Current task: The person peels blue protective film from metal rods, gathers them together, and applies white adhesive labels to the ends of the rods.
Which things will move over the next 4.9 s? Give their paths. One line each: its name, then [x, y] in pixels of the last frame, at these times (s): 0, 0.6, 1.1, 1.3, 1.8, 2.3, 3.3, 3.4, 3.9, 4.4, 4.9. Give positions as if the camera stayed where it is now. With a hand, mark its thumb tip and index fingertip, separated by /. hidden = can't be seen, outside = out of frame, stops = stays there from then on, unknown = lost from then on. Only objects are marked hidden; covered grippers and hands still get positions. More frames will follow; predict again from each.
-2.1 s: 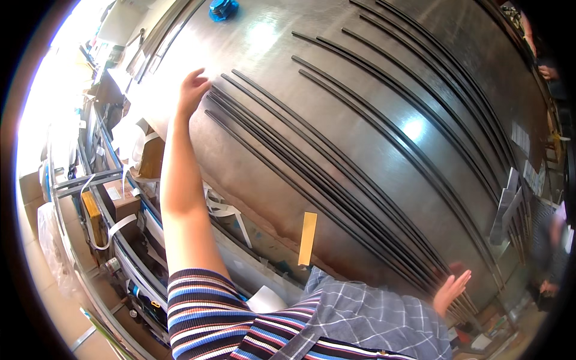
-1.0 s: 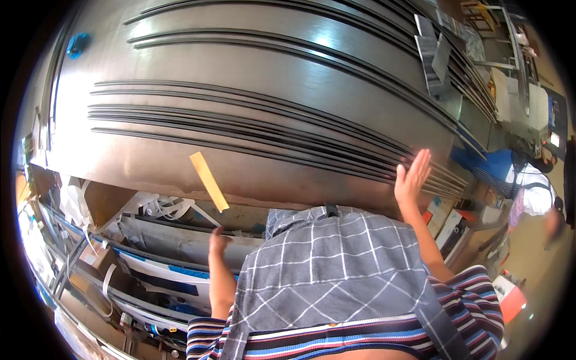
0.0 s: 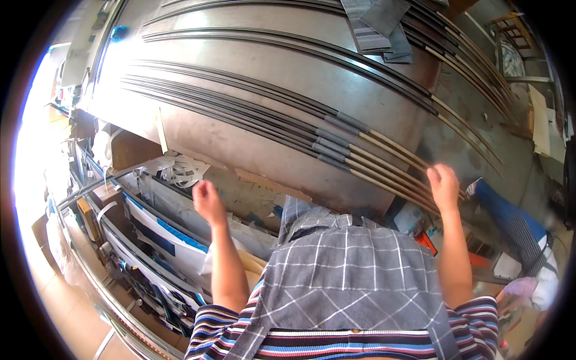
yellow tape strip: [161, 130] [159, 133] [246, 74] [230, 96] [246, 77] [245, 107] [285, 94] [287, 98] [280, 121] [305, 137] [307, 135]
bundle of dark metal rods: [270, 121] [275, 130] [277, 127] [277, 126] [278, 128] [277, 129] [286, 130] [288, 130] stops
left hand: [208, 182]/[206, 182] [162, 130]/[160, 128] [251, 82]/[242, 90] [236, 94]/[231, 106] [247, 84]/[240, 96] [247, 104]/[240, 115] [279, 99]/[272, 111] [283, 102]/[275, 114] [277, 118]/[269, 129] [300, 130]/[290, 140] [303, 131]/[294, 141]
right hand: [428, 170]/[436, 171] [438, 172]/[445, 177] [450, 182]/[459, 187] [447, 184]/[457, 189] [447, 184]/[458, 190] [444, 190]/[454, 195] [438, 185]/[449, 193] [437, 186]/[449, 194] [433, 190]/[445, 197] stops

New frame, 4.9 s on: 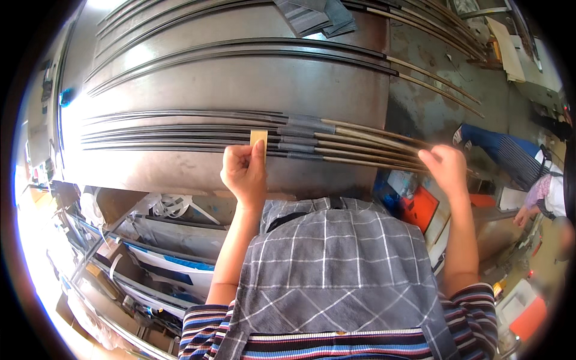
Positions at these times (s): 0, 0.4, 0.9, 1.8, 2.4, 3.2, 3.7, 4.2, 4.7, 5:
yellow tape strip: [259, 139] [243, 153] [172, 164] [169, 128] [161, 163] [159, 160] [158, 160] [215, 98] [210, 113] [220, 111]
bundle of dark metal rods: [248, 133] [223, 125] [223, 126] [219, 132] [210, 129] hidden hidden [233, 120] stops
left hand: [259, 135]/[253, 148] [242, 152]/[237, 164] [172, 164]/[169, 174] [165, 131]/[161, 140] [158, 162]/[158, 171] [157, 159]/[156, 168] [156, 158]/[156, 167] [213, 97]/[207, 102] [210, 107]/[205, 114] [221, 108]/[214, 113]
right hand: [419, 152]/[436, 161] [413, 130]/[426, 136] [412, 115]/[424, 111] [394, 103]/[422, 105] [380, 94]/[412, 89] unknown

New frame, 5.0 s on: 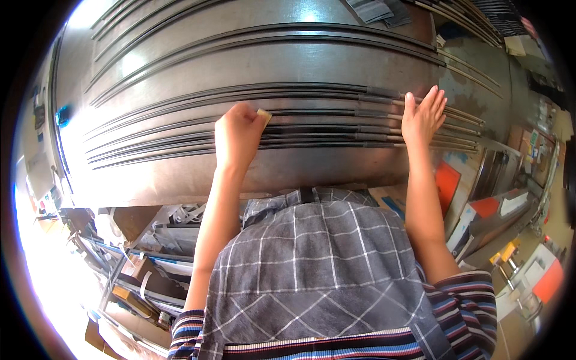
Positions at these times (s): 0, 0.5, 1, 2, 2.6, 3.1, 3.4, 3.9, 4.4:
yellow tape strip: [264, 118] [266, 150] [220, 192] [232, 184] [255, 135] [242, 130] [242, 143] [249, 125] [259, 130]
bundle of dark metal rods: [272, 120] [243, 118] hidden hidden hidden hidden hidden hidden [267, 121]
left hand: [265, 114]/[255, 121] [260, 147]/[252, 154] [216, 187]/[213, 196] [228, 180]/[225, 188] [253, 135]/[245, 139] [242, 128]/[235, 134] [243, 137]/[236, 142] [249, 126]/[242, 135] [260, 132]/[251, 137]

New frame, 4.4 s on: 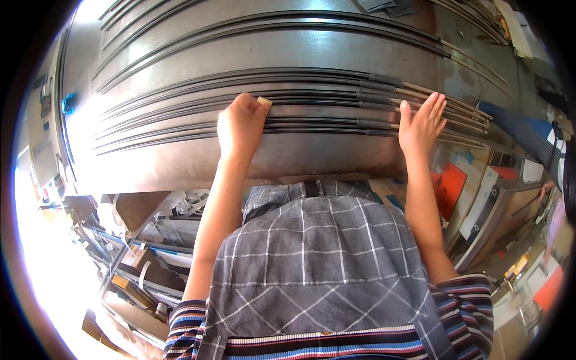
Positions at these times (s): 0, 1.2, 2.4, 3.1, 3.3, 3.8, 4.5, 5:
yellow tape strip: [265, 103] [206, 166] [261, 127] [266, 51] [228, 60] [227, 59] [324, 53] [238, 58]
bundle of dark metal rods: [274, 99] hidden [259, 96] [282, 101] [278, 100] [266, 97] [257, 96] [274, 96]
left hand: [265, 106]/[256, 111] [201, 160]/[202, 170] [259, 115]/[250, 124] [297, 74]/[250, 45] [252, 75]/[210, 58] [253, 75]/[212, 57] [347, 82]/[313, 43] [261, 76]/[219, 59]

